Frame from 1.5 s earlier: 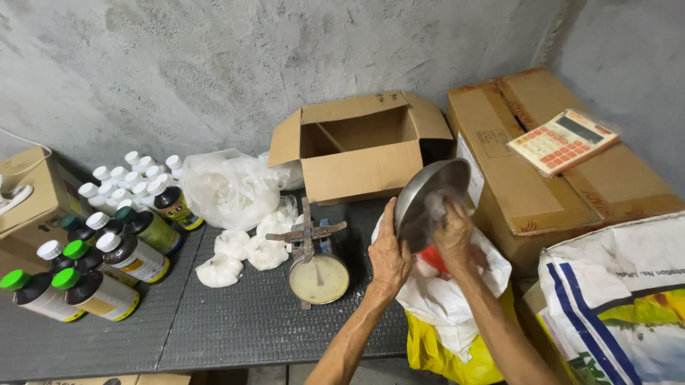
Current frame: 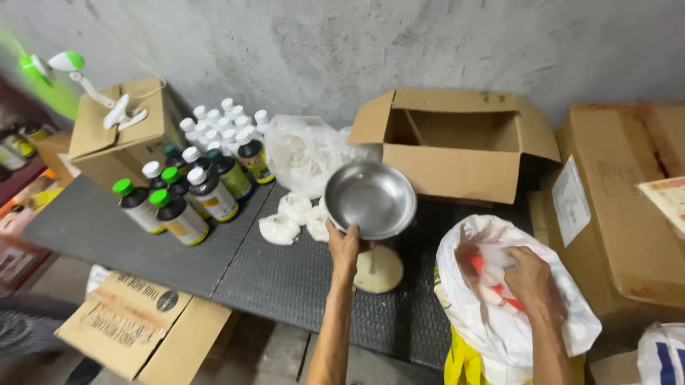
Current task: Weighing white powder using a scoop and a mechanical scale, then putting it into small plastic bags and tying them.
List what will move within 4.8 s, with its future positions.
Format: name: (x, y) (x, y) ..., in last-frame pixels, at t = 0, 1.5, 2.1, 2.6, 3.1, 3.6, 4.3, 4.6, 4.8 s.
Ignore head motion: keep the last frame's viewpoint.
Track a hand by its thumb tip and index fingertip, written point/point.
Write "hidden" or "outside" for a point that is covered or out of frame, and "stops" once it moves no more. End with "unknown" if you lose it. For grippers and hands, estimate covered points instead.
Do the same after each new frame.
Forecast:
small clear plastic bag: (496, 263) (537, 256) (525, 250) (502, 227) (498, 248) (514, 250) (497, 257) (502, 259) (498, 263)
left hand: (355, 224)/(334, 211) (530, 279)/(526, 259) (509, 232)/(509, 227) (452, 198)/(458, 195) (448, 215)/(450, 210) (497, 248)/(482, 237) (458, 222)/(473, 226) (476, 251)/(477, 247) (468, 251)/(469, 248)
right hand: (512, 264)/(505, 247) (541, 258)/(535, 253) (536, 239)/(534, 225) (564, 234)/(557, 227) (570, 245)/(558, 235) (564, 235)/(552, 228) (521, 278)/(521, 268) (554, 251)/(534, 244) (552, 253)/(536, 248)

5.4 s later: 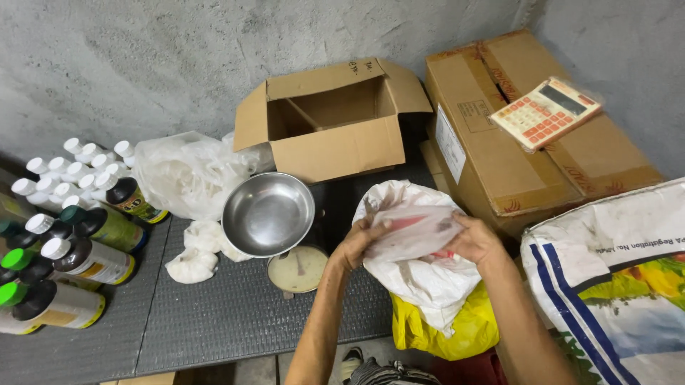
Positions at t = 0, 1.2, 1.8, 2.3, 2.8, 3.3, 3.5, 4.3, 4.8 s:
small clear plastic bag: (412, 233) (406, 223) (407, 221) (417, 215) (418, 226) (414, 223) (424, 221) (381, 223) (249, 207)
left hand: (384, 221)/(385, 220) (364, 212)/(366, 208) (364, 214)/(359, 194) (378, 225)/(388, 202) (370, 237)/(380, 228) (374, 225)/(379, 206) (389, 233)/(398, 220) (339, 227)/(330, 213) (210, 214)/(203, 200)
right hand: (453, 213)/(439, 214) (443, 217)/(438, 209) (443, 235)/(442, 222) (451, 228)/(442, 204) (478, 198)/(471, 192) (441, 233)/(447, 205) (450, 230)/(458, 197) (408, 228)/(405, 195) (276, 202)/(270, 167)

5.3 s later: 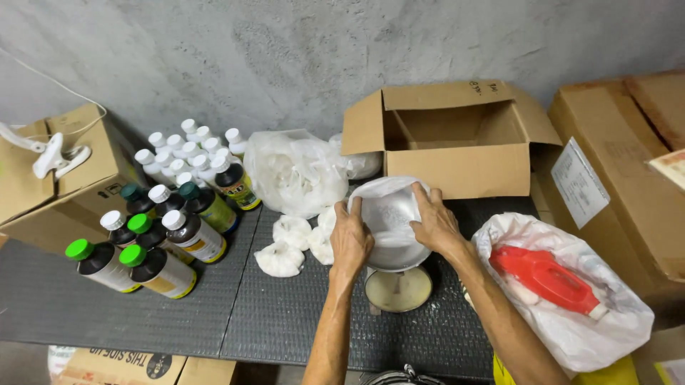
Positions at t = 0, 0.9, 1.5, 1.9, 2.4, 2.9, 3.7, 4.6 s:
small clear plastic bag: (390, 212) (402, 219) stops
red plastic scoop: (546, 279) (536, 264) (547, 253) (583, 281) (563, 292) (522, 266) (521, 257) (544, 261)
left hand: (361, 230)/(357, 197) (505, 255)/(504, 245) (522, 307)/(499, 291) (529, 300)/(522, 283) (528, 305)/(519, 286) (520, 301)/(508, 282) (531, 308)/(511, 283) (535, 292)/(493, 273)
right hand: (412, 227)/(418, 185) (571, 277)/(577, 252) (585, 260)/(592, 238) (620, 260)/(608, 255) (597, 292)/(593, 284) (550, 268)/(554, 259) (550, 264)/(559, 252) (589, 279)/(598, 273)

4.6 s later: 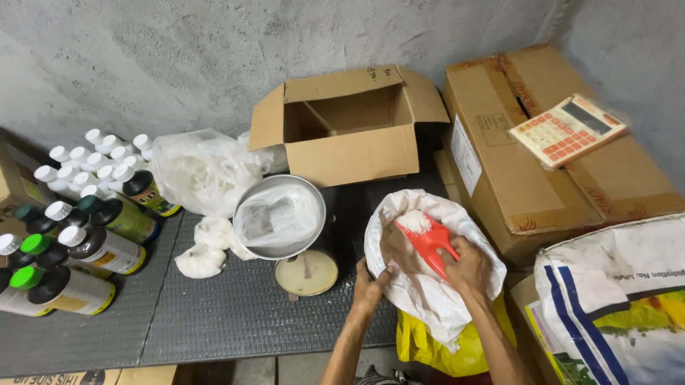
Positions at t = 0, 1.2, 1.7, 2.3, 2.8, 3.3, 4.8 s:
red plastic scoop: (430, 242) (444, 234) (416, 226) (274, 217) (255, 216) (252, 210) (256, 214)
left hand: (391, 269)/(365, 257) (414, 250)/(405, 245) (297, 242)/(286, 215) (223, 220)/(215, 220) (221, 221)/(213, 205) (219, 221)/(214, 205) (225, 222)/(216, 207)
right hand: (440, 252)/(448, 246) (456, 248)/(469, 248) (432, 237)/(444, 235) (284, 218)/(296, 207) (260, 220)/(262, 201) (258, 211)/(262, 196) (265, 217)/(265, 202)

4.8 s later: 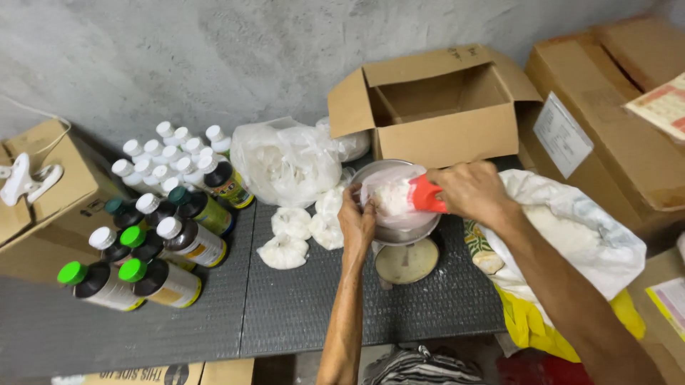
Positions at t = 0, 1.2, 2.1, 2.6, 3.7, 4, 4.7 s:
red plastic scoop: (424, 194) (556, 224) (549, 217) (537, 213) (570, 230) (594, 224) (500, 198)
left hand: (370, 203)/(356, 188) (530, 260)/(497, 223) (543, 260)/(517, 229) (541, 260)/(514, 225) (543, 260)/(508, 226) (523, 271)/(511, 240) (409, 263)/(403, 245)
right hand: (437, 196)/(433, 181) (569, 220)/(567, 218) (558, 210)/(560, 202) (548, 210)/(555, 206) (589, 239)/(597, 233) (613, 232)/(620, 227) (525, 200)/(532, 183)

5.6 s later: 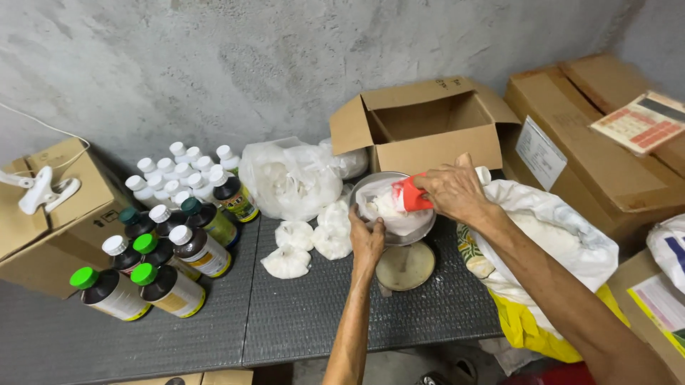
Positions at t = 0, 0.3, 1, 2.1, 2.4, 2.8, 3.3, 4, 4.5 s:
red plastic scoop: (413, 194) (413, 194) (422, 184) (428, 196) (425, 199) (428, 185) (553, 217) (544, 230) (541, 225)
left hand: (378, 218)/(353, 203) (374, 221)/(354, 202) (376, 229)/(357, 211) (390, 222)/(390, 223) (393, 222)/(391, 216) (376, 214)/(372, 209) (374, 227)/(366, 210) (525, 253)/(483, 229) (521, 256)/(482, 232)
right hand: (427, 188)/(422, 189) (427, 189)/(423, 190) (444, 187)/(437, 182) (449, 197)/(443, 187) (444, 200)/(441, 189) (446, 190)/(451, 180) (569, 217)/(578, 202) (557, 226)/(555, 226) (555, 226)/(561, 218)

